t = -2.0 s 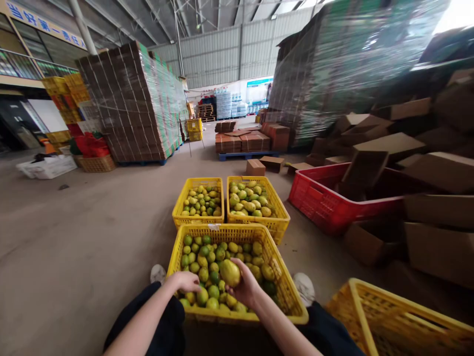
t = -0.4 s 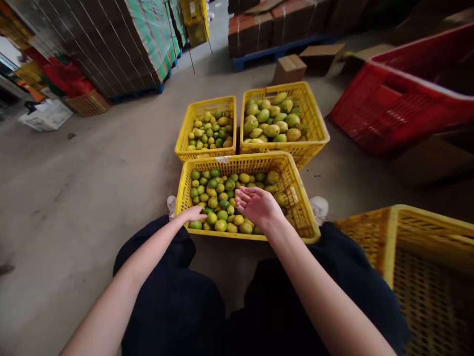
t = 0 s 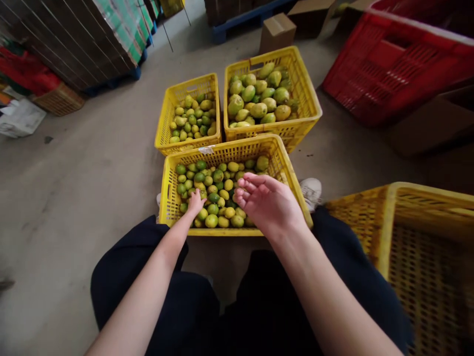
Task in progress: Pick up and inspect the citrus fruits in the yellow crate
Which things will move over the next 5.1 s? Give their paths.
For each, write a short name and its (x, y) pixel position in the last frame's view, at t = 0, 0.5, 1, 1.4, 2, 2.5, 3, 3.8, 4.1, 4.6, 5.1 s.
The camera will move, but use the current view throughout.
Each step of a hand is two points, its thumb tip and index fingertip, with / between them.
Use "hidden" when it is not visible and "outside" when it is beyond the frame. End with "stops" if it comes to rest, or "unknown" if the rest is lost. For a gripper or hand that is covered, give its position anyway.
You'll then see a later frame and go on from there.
bumpy speckled green citrus: hidden (212, 197) (241, 197) (250, 190) (243, 205) (234, 215) (235, 208) (238, 213) (229, 237) (216, 221) (219, 209)
oval yellow-green citrus: hidden hidden hidden hidden (178, 215) (159, 248) (111, 286) (174, 222) (165, 217) (170, 207) (181, 208)
left hand: (206, 200)/(200, 192) (211, 199)/(208, 186) (204, 213)/(204, 205) (201, 223)/(205, 213) (171, 198)/(193, 209) (159, 222)/(161, 238) (104, 251)/(118, 270) (172, 199)/(175, 199) (161, 198)/(162, 197) (166, 185)/(167, 188) (177, 186)/(180, 187)
right hand: (249, 180)/(249, 176) (234, 188)/(227, 190) (246, 183)/(239, 183) (258, 176)/(251, 175) (242, 180)/(233, 188) (228, 197)/(225, 204) (231, 192)/(230, 198) (235, 199)/(233, 202) (225, 220)/(220, 223) (207, 197)/(206, 208) (216, 186)/(213, 192)

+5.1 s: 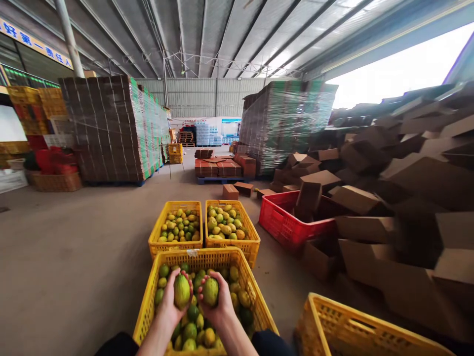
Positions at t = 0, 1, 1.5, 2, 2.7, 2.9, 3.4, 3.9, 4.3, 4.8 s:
bumpy speckled green citrus: (210, 292) (198, 288) (199, 291) (191, 311) (203, 298) (204, 298) (201, 309) (204, 316) (211, 316) hidden
oval yellow-green citrus: (181, 291) (176, 287) (173, 292) (175, 286) (192, 274) (193, 272) (185, 277) (194, 285) (201, 284) (197, 278)
left hand: (183, 269)/(184, 271) (177, 268)/(178, 270) (175, 270)/(175, 273) (174, 267)/(176, 269) (186, 274)/(183, 267) (185, 272)/(181, 267) (173, 273)/(169, 273) (185, 278)/(184, 277) (191, 277)/(190, 274) (187, 270)/(185, 271)
right hand: (210, 271)/(208, 276) (201, 273)/(199, 274) (201, 275)/(200, 276) (188, 283)/(185, 290) (196, 278)/(193, 276) (197, 280)/(195, 272) (195, 299)/(189, 277) (204, 276)/(184, 293) (207, 280)/(195, 284) (192, 288)/(199, 268)

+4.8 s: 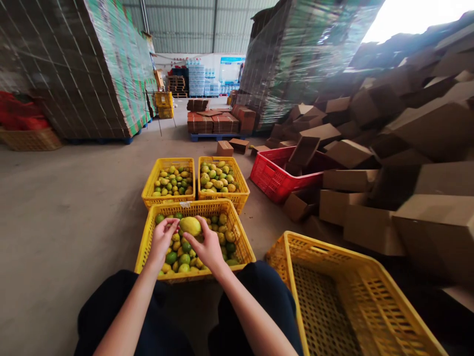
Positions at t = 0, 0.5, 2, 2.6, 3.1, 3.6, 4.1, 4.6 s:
bumpy speckled green citrus: hidden hidden (204, 248) (212, 240) (210, 242) (196, 230) (197, 229) (191, 244)
oval yellow-green citrus: (190, 226) (185, 227) (198, 225) (209, 221) (205, 221) (192, 210) (192, 209) (181, 223)
left hand: (180, 221)/(178, 221) (174, 220)/(173, 221) (171, 226)/(171, 228) (179, 252)/(180, 251) (178, 250)/(178, 253) (179, 238)/(180, 243) (166, 308)/(173, 308) (182, 228)/(183, 220)
right hand: (185, 234)/(193, 218) (181, 237)/(189, 217) (201, 226)/(196, 223) (212, 219)/(205, 226) (209, 219)/(203, 228) (196, 209)/(191, 217) (197, 210)/(192, 217) (186, 222)/(181, 233)

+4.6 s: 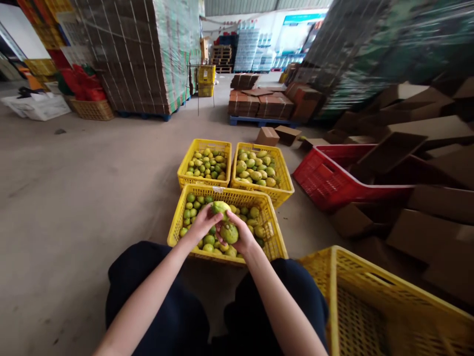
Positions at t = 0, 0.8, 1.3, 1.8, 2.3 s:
bumpy speckled green citrus: (230, 232) (257, 233) (247, 226) (240, 223) (239, 214)
oval yellow-green citrus: (220, 209) (222, 216) (229, 224) (221, 219) (222, 210)
left hand: (222, 214)/(221, 205) (218, 200)/(227, 209) (227, 210)/(237, 215) (214, 199)/(224, 195) (217, 200)/(220, 199)
right hand: (227, 209)/(220, 219) (263, 213)/(254, 221) (251, 213)/(249, 206) (243, 207)/(235, 200) (245, 206)/(240, 207)

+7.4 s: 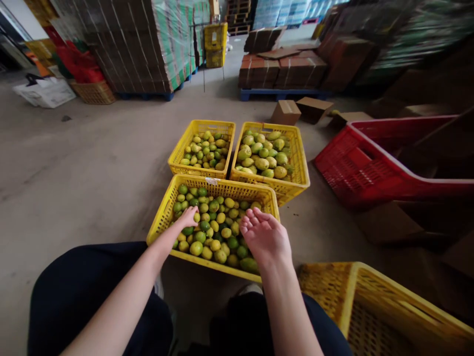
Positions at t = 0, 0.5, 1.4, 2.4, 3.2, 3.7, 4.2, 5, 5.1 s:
olive-yellow citrus: hidden (222, 191) (250, 226) (255, 224) (218, 237) (198, 268) outside outside outside
smooth yellow citrus: hidden hidden hidden (190, 194) (169, 232) (165, 274) outside outside outside
left hand: (197, 225)/(199, 214) (222, 190)/(225, 187) (204, 219)/(202, 216) (191, 198)/(184, 189) (173, 215)/(175, 220) (170, 253)/(173, 262) (147, 348)/outside (120, 340)/outside (111, 347)/outside
right hand: (257, 213)/(258, 210) (252, 215)/(245, 211) (254, 215)/(253, 208) (264, 220)/(264, 211) (222, 212)/(211, 228) (199, 242)/(188, 252) (199, 335)/outside outside outside

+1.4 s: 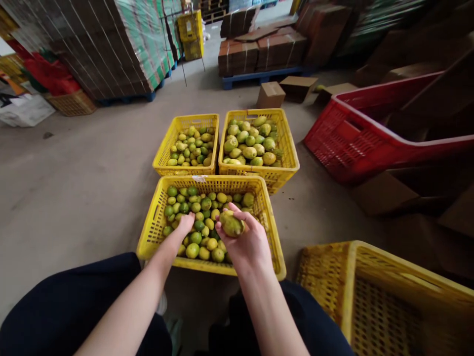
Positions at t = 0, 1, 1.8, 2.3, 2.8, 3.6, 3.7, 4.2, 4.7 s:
olive-yellow citrus: (232, 223) (236, 221) (199, 242) (183, 278) outside outside outside outside outside
smooth yellow citrus: hidden (168, 198) (147, 244) (147, 290) outside outside outside outside outside
left hand: (197, 219)/(196, 215) (169, 203)/(162, 194) (148, 224)/(151, 230) (150, 267)/(153, 276) outside outside outside outside (119, 332)/(121, 332)
right hand: (234, 212)/(234, 203) (243, 215)/(244, 206) (200, 214)/(189, 232) (180, 250)/(169, 263) outside outside outside outside outside

